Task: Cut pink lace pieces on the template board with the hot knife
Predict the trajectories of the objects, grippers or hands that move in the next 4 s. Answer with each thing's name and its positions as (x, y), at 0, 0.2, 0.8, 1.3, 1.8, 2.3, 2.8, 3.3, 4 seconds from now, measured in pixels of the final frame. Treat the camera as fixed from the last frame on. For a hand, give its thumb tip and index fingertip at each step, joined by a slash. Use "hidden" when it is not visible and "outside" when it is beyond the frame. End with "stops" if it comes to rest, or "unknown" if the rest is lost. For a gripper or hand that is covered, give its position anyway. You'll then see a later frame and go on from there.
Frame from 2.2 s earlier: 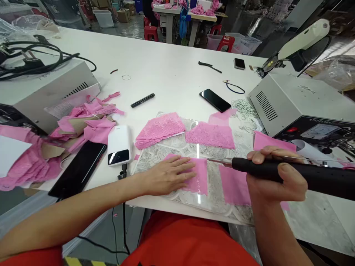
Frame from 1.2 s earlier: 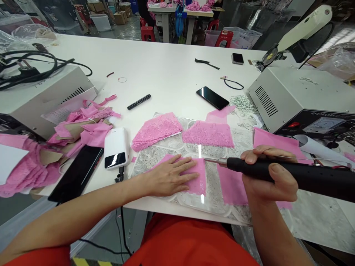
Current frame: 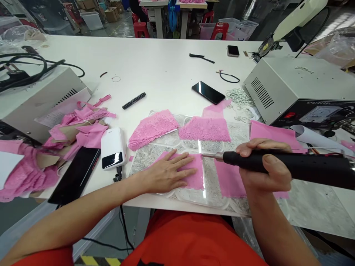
black handheld hot knife: (279, 164) (277, 169) (274, 172) (275, 176) (272, 172) (274, 184) (268, 185) (249, 159) (231, 152)
left hand: (186, 185)/(196, 170) (185, 192)/(195, 176) (182, 197)/(192, 183) (179, 201)/(190, 184) (179, 201)/(190, 185) (179, 204)/(189, 186) (179, 204)/(189, 187) (161, 190)/(168, 172) (160, 192)/(166, 173)
right hand: (264, 157)/(260, 151) (279, 164)/(269, 155) (270, 167)/(263, 160) (284, 173)/(272, 163) (270, 171)/(262, 161) (282, 185)/(271, 170) (273, 188)/(265, 176) (242, 156)/(239, 146) (228, 150)/(223, 142)

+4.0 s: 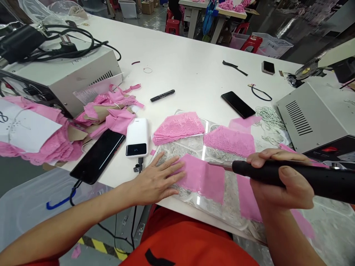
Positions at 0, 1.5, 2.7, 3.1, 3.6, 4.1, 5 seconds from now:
black handheld hot knife: (283, 174) (243, 153) (219, 165) (217, 167) (206, 172) (209, 174) outside
left hand: (177, 191)/(185, 174) (165, 201)/(174, 181) (162, 207)/(168, 183) (162, 209)/(167, 185) (161, 209)/(166, 185) (161, 209)/(165, 184) (239, 212)/(245, 193)
right hand: (276, 169)/(274, 160) (230, 148)/(229, 144) (222, 160)/(217, 153) (214, 161)/(209, 158) (200, 169)/(196, 161) (197, 168)/(195, 162) outside

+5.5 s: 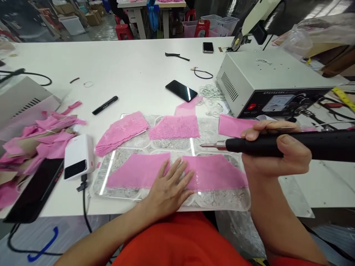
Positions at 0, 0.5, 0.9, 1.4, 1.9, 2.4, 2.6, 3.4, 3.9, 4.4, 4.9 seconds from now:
black handheld hot knife: (279, 146) (270, 147) (238, 151) (235, 152) (309, 152) (312, 155) (316, 155) outside outside (342, 181) (327, 170)
left hand: (189, 189)/(193, 173) (191, 190)/(194, 173) (196, 194)/(194, 173) (196, 194)/(194, 173) (190, 188)/(194, 171) (187, 186)/(193, 171) (188, 187)/(193, 170) stops
right hand: (277, 139)/(269, 130) (261, 143)/(255, 133) (236, 148)/(228, 140) (226, 148)/(222, 141) (315, 149)/(304, 137) (296, 152)/(291, 143) (292, 149)/(288, 144) outside outside (339, 178)/(328, 166) (322, 171)/(315, 157)

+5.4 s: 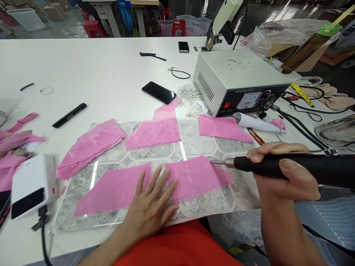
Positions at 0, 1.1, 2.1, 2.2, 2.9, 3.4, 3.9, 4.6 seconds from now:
black handheld hot knife: (285, 166) (248, 158) (224, 164) (222, 173) (211, 177) (207, 179) (209, 181) (224, 185)
left hand: (176, 203)/(177, 182) (178, 207)/(177, 184) (179, 215)/(177, 192) (175, 219)/(176, 202) (181, 229)/(182, 207) (180, 229)/(181, 209) (180, 234)/(180, 212) (182, 241)/(183, 217)
right hand: (281, 166)/(272, 155) (250, 159)/(242, 150) (227, 162)/(219, 154) (228, 166)/(218, 159) (213, 175)/(204, 166) (207, 175)/(200, 165) (209, 178)/(201, 167) (232, 182)/(218, 170)

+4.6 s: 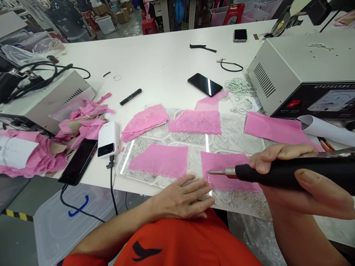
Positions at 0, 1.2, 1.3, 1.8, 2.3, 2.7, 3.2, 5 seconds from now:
black handheld hot knife: (285, 174) (267, 180) (267, 180) (288, 187) (302, 212) (294, 216) (289, 215) hidden
pink lace piece: (229, 168) (229, 168) (229, 168) (229, 168) (229, 168) (229, 168) (229, 168) (196, 167)
left hand: (207, 218)/(211, 200) (213, 224)/(218, 207) (213, 225)/(218, 207) (201, 205)/(209, 197) (192, 187)/(208, 182) (187, 184)/(206, 184) (189, 183)/(207, 185) (180, 145)/(178, 146)
right hand: (297, 173)/(281, 157) (283, 181)/(268, 167) (282, 181)/(267, 165) (300, 191)/(285, 173) (331, 213)/(314, 198) (315, 225)/(295, 199) (306, 221)/(289, 200) unknown

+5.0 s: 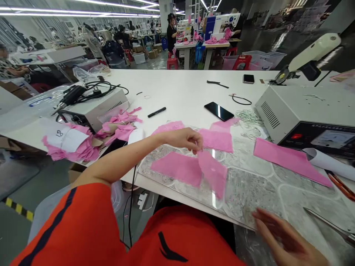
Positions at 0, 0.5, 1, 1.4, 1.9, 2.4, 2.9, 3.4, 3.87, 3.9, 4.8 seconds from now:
pink lace piece: (213, 172) (185, 167) (181, 168) (180, 169) (172, 117) (172, 128) (166, 129) stops
pink lace piece: (216, 140) (216, 140) (216, 140) (216, 140) (216, 140) (216, 140) (210, 138) (202, 145) (187, 171) stops
left hand: (201, 151)/(199, 153) (162, 157)/(162, 158) (155, 166)/(155, 170) (155, 172)/(155, 172) (149, 120)/(150, 122) (163, 139)/(164, 140) (190, 139)/(188, 143) (177, 145)/(175, 150) (182, 146)/(184, 147) (184, 145)/(185, 147) (191, 135)/(192, 140)

